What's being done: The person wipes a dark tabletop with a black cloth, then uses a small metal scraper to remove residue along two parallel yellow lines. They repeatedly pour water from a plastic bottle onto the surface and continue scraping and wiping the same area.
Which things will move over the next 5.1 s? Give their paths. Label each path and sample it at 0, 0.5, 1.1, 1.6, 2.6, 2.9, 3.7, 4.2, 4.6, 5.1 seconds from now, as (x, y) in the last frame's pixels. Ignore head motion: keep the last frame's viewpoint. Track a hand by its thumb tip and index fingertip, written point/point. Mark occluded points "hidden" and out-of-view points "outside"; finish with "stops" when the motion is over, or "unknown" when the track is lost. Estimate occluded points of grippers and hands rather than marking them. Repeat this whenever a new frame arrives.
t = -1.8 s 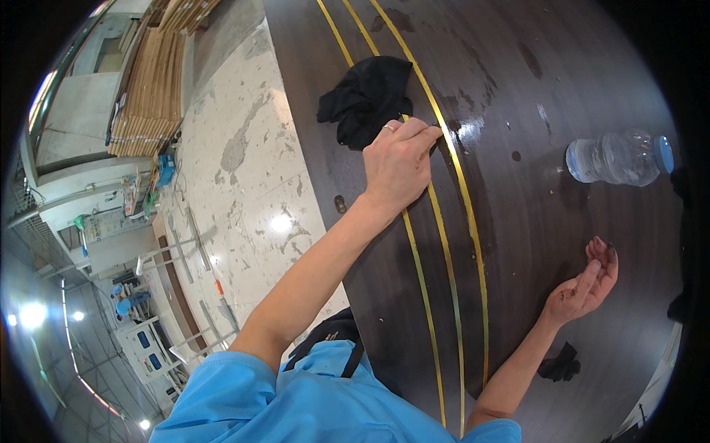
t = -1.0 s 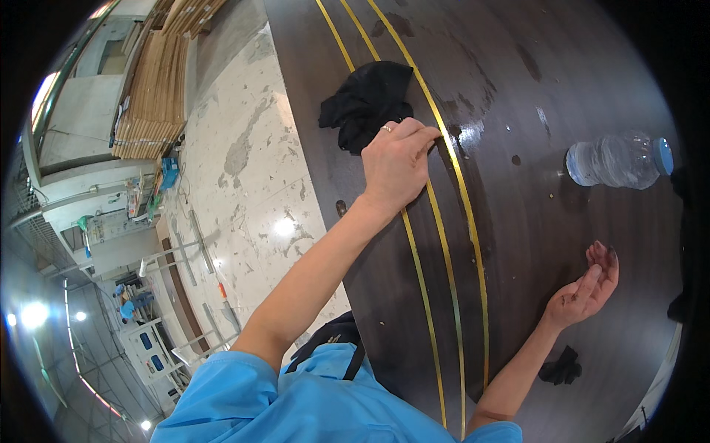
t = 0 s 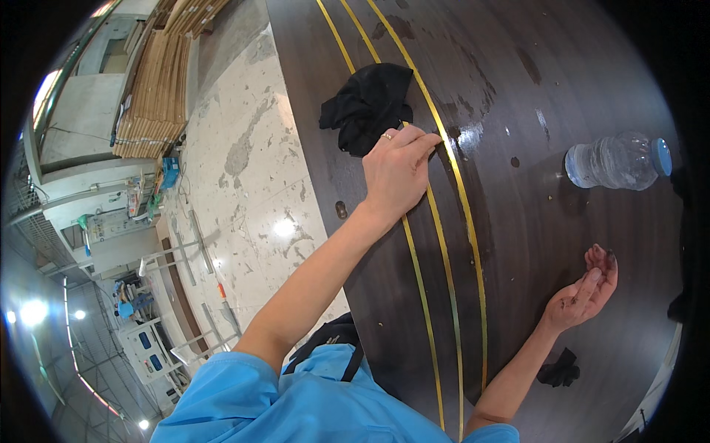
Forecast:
small metal scraper blade: (436, 147) (439, 158) (444, 175) (447, 186) (446, 177) (447, 183) (450, 189) (452, 196) (456, 213) (446, 222)
left hand: (427, 147)/(436, 139) (430, 160)/(440, 152) (437, 175)/(445, 167) (440, 187)/(446, 178) (437, 178)/(440, 172) (440, 184)/(445, 179) (440, 190)/(448, 184) (441, 199)/(449, 193) (444, 214)/(453, 207) (449, 211)/(456, 201)

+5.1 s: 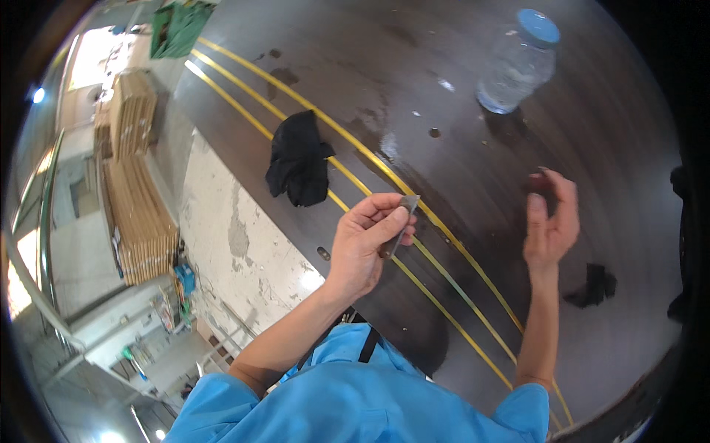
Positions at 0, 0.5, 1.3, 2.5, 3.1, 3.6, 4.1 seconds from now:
small metal scraper blade: (401, 224) (459, 280) (442, 246) (438, 241) (438, 241) (433, 234) (438, 239)
left hand: (397, 214)/(400, 201) (453, 270)/(451, 267) (481, 81)/(465, 87) (498, 77)/(468, 89) stops
right hand: (533, 198)/(540, 172) (465, 289)/(465, 265) (437, 254)/(445, 253) (436, 248)/(439, 248) (435, 245)/(440, 246) (430, 239)/(435, 239) (434, 246)/(439, 246)

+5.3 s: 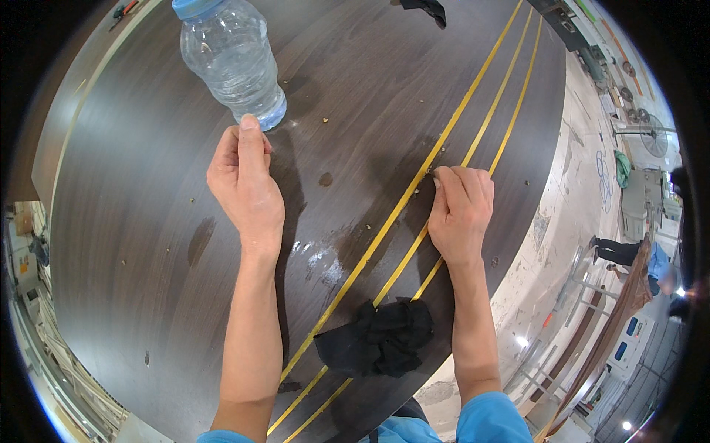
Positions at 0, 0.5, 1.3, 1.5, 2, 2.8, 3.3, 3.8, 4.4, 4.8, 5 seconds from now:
small metal scraper blade: (433, 174) (427, 181) (440, 166) (434, 174) (434, 172) (447, 153) (435, 171) (426, 186) (421, 195) (414, 204) (413, 207)
right hand: (439, 180)/(438, 171) (436, 191)/(432, 180) (446, 171)/(447, 167) (442, 176)/(441, 171) (442, 179)/(440, 171) (454, 157)/(452, 150) (444, 177)/(441, 169) (435, 194)/(431, 184) (430, 201)/(426, 192) (425, 213)/(420, 202) (422, 217)/(417, 206)

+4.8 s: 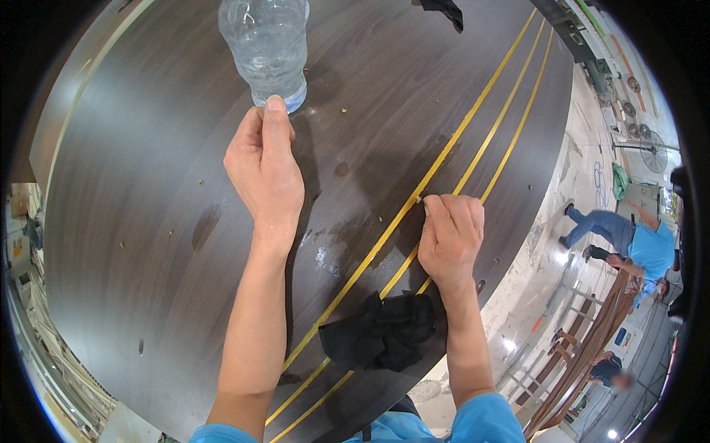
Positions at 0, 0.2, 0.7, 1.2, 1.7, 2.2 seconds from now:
small metal scraper blade: (423, 200) (421, 203) (413, 214) (423, 208) (414, 214) (390, 244)
right hand: (432, 210)/(429, 199) (429, 214)/(425, 203) (420, 224)/(417, 212) (431, 218)/(427, 208) (424, 222)/(420, 213) (400, 256)/(396, 242)

